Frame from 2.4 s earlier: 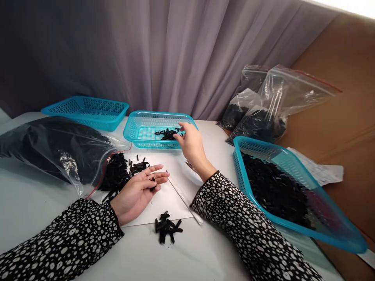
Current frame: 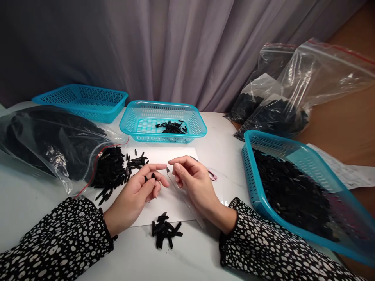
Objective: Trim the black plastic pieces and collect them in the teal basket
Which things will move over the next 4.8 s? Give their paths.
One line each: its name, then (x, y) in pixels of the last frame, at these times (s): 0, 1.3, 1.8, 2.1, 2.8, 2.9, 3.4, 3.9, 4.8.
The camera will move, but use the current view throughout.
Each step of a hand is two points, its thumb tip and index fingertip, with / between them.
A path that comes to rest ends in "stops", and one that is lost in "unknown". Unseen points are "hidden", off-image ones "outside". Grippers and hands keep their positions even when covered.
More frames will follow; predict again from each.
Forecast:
small black plastic piece: (153, 176) (166, 170) (185, 177) hidden hidden hidden hidden hidden hidden
small black plastic piece: hidden (158, 177) (159, 173) (160, 172) (163, 172) (163, 172) (166, 167) (186, 178) hidden
small black plastic piece: hidden hidden hidden hidden hidden hidden (155, 176) (156, 176) (163, 172)
left hand: (158, 176)/(165, 168) (161, 169)/(158, 177) (160, 170)/(157, 173) (159, 172)/(157, 173) (157, 166)/(151, 172) (158, 168)/(152, 179) (159, 170)/(159, 168) (163, 180)/(152, 179) (156, 169)/(145, 164)
right hand: (174, 164)/(170, 166) (170, 163)/(175, 174) (178, 160)/(178, 170) (163, 174)/(164, 171) (166, 171)/(163, 171) (166, 172)/(163, 170) (170, 166)/(173, 177) (179, 160)/(183, 171) (168, 172)/(164, 170)

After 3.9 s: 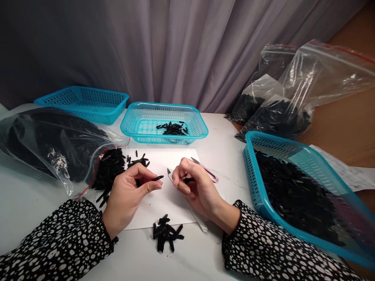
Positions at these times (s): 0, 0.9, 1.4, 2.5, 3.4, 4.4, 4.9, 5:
small black plastic piece: (158, 178) (165, 173) (165, 173) hidden hidden hidden hidden hidden
small black plastic piece: hidden hidden hidden (159, 179) (163, 187) hidden hidden hidden
left hand: (165, 182)/(154, 181) (157, 171)/(147, 165) (161, 177)/(160, 175) (158, 177)/(159, 182) (164, 185)/(160, 196) (165, 178)/(160, 187) (168, 182)/(165, 191) (169, 185)/(168, 189)
right hand: (181, 162)/(184, 173) (169, 174)/(166, 172) (169, 171)/(172, 181) (164, 183)/(165, 179) (169, 191)/(167, 194) (148, 246)/(145, 254) (163, 188)/(159, 185) (166, 182)/(167, 187)

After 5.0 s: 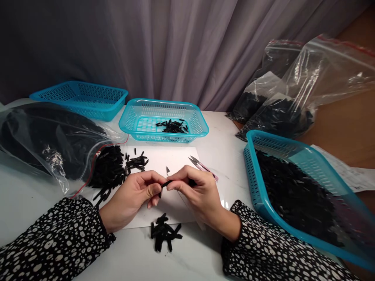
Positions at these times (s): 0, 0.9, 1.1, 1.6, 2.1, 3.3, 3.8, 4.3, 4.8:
left hand: (168, 184)/(166, 189) (158, 178)/(156, 187) (158, 180)/(156, 187) (155, 177)/(156, 186) (153, 170)/(152, 173) (149, 167)/(156, 160) (148, 171)/(159, 176) (149, 163)/(147, 164) (143, 162)/(152, 156)
right hand: (164, 182)/(166, 186) (172, 167)/(163, 179) (168, 172)/(163, 168) (168, 175)/(167, 186) (164, 180)/(165, 191) (164, 172)/(173, 184) (167, 170)/(175, 181) unknown

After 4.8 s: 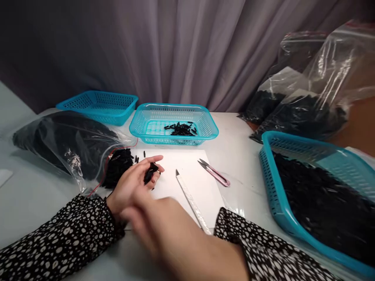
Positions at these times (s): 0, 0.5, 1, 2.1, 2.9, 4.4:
small black plastic piece: hidden (162, 173) (165, 176) (170, 171) hidden hidden
left hand: (154, 163)/(163, 157) (166, 165)/(163, 166) (169, 169)/(161, 176) (171, 169)/(165, 173) (169, 171)/(162, 178) (174, 176)/(167, 176)
right hand: (136, 214)/(134, 226) (192, 160)/(195, 169) (167, 178)/(164, 180) (173, 172)/(173, 178) (166, 182)/(165, 177) (176, 170)/(178, 179)

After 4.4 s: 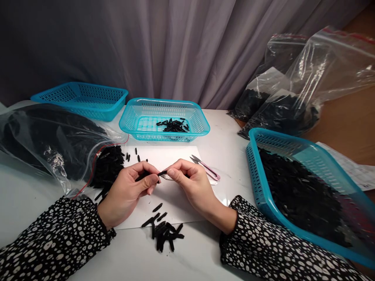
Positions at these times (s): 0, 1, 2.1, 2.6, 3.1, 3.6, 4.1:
small black plastic piece: hidden hidden (162, 172) (154, 200) (150, 235) stops
left hand: (164, 175)/(158, 174) (163, 175)/(156, 178) (161, 168)/(156, 167) (159, 168)/(154, 167) (160, 171)/(156, 172) (157, 174)/(157, 171) (150, 159)/(154, 173)
right hand: (166, 168)/(169, 177) (169, 168)/(172, 179) (168, 170)/(165, 174) (157, 196)/(154, 200) (163, 175)/(160, 170) (167, 172)/(161, 168) (166, 172)/(163, 174)

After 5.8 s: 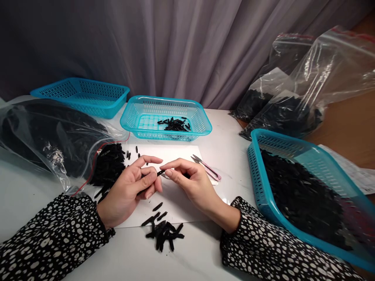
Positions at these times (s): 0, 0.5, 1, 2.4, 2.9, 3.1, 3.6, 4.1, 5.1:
small black plastic piece: (161, 173) (177, 177) hidden hidden hidden hidden hidden hidden hidden
small black plastic piece: hidden hidden hidden (167, 173) (166, 170) (166, 171) (177, 167) hidden hidden
left hand: (162, 171)/(162, 164) (157, 164)/(157, 167) (162, 170)/(161, 173) (156, 176)/(162, 174) (158, 171)/(159, 175) (159, 171)/(160, 176) (158, 164)/(158, 173) (152, 162)/(154, 154) (164, 174)/(159, 185)
right hand: (165, 170)/(161, 170) (177, 161)/(167, 159) (172, 175)/(167, 161) (170, 172)/(162, 162) (172, 159)/(175, 175) (169, 162)/(175, 176) (177, 161)/(181, 171) (161, 185)/(161, 181) (165, 173)/(163, 175)

